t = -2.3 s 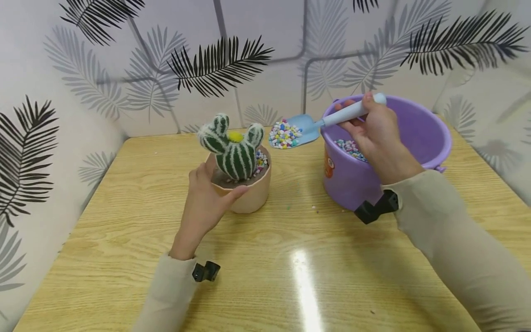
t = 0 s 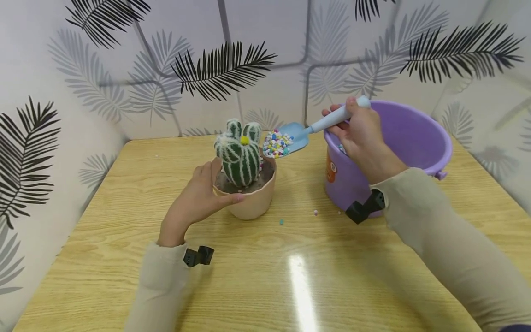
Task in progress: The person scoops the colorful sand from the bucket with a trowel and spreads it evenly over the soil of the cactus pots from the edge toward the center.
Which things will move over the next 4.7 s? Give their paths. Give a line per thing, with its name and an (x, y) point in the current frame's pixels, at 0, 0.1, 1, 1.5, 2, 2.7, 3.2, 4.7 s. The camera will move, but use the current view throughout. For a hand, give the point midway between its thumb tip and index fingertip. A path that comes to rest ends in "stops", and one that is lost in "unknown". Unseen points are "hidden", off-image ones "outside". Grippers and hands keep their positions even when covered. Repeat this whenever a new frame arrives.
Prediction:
light blue plastic trowel: (311, 129) (311, 129) (299, 129) (297, 126) (296, 129) (290, 129) (287, 128) (301, 123)
right hand: (343, 103) (343, 102) (314, 96) (309, 93) (306, 96) (305, 101) (302, 102) (319, 95)

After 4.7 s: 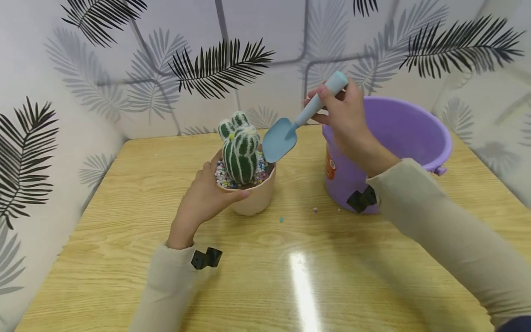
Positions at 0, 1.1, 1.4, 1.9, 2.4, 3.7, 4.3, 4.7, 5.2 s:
light blue plastic trowel: (299, 121) (374, 98) (392, 99) (398, 110) (401, 114) (389, 121) (372, 122) (374, 130) (376, 129)
left hand: (241, 169) (233, 173) (245, 178) (277, 177) (312, 162) (344, 147) (339, 146) stops
right hand: (317, 92) (408, 63) (428, 65) (424, 75) (410, 83) (392, 95) (385, 95) (390, 97) (395, 96)

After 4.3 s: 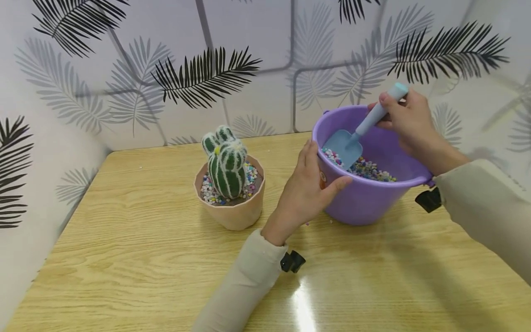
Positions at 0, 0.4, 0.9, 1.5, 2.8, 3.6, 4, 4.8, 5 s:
light blue plastic trowel: (361, 130) (364, 138) (366, 137) (367, 135) (374, 130) (375, 127) (375, 126) (375, 122) (377, 120)
left hand: (328, 156) (328, 157) (327, 157) (325, 159) (327, 160) (329, 166) (327, 170) (320, 174) (313, 176)
right hand: (374, 103) (378, 105) (384, 103) (385, 103) (398, 97) (405, 94) (407, 95) (413, 94) (416, 93)

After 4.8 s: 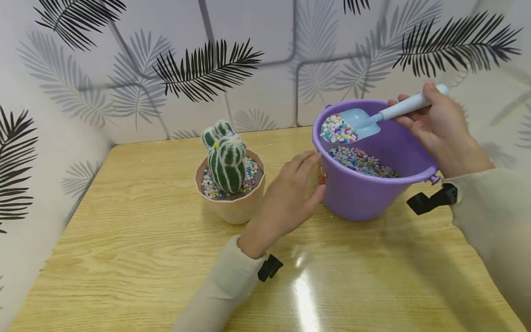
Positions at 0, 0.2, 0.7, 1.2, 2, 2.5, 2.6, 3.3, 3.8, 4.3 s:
light blue plastic trowel: (378, 117) (380, 115) (377, 115) (358, 121) (331, 124) (324, 124) (322, 124) (304, 126) (295, 130) (291, 134)
left hand: (320, 169) (313, 172) (296, 181) (271, 192) (212, 175) (209, 167) (210, 168) (217, 177) stops
right hand: (418, 88) (421, 87) (422, 89) (398, 95) (367, 96) (357, 96) (355, 95) (337, 97) (327, 98) (315, 101)

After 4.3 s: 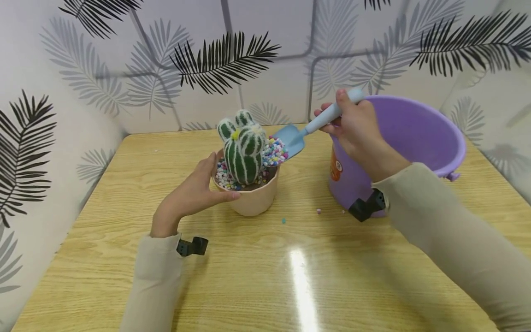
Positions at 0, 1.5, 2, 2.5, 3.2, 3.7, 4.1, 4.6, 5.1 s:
light blue plastic trowel: (308, 129) (295, 128) (301, 125) (324, 118) (364, 102) (395, 98) (408, 100) (416, 108) (417, 117)
left hand: (234, 170) (235, 170) (234, 170) (234, 172) (233, 175) (231, 178) (226, 182) (234, 188) (268, 198)
right hand: (334, 96) (310, 93) (316, 90) (350, 82) (407, 65) (446, 62) (457, 64) (460, 71) (444, 79)

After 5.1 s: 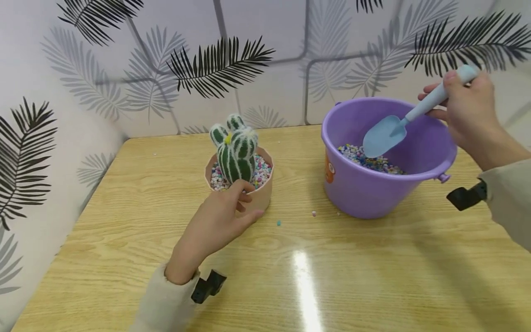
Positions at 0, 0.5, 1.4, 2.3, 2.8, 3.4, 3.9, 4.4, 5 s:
light blue plastic trowel: (409, 118) (404, 123) (395, 128) (394, 126) (368, 124) (367, 133) (374, 144) (378, 134) (386, 123)
left hand: (261, 200) (297, 182) (327, 149) (338, 140) stops
right hand: (435, 80) (420, 84) (398, 95) (392, 96) (380, 93) (374, 100) (379, 106) (394, 96) (412, 89)

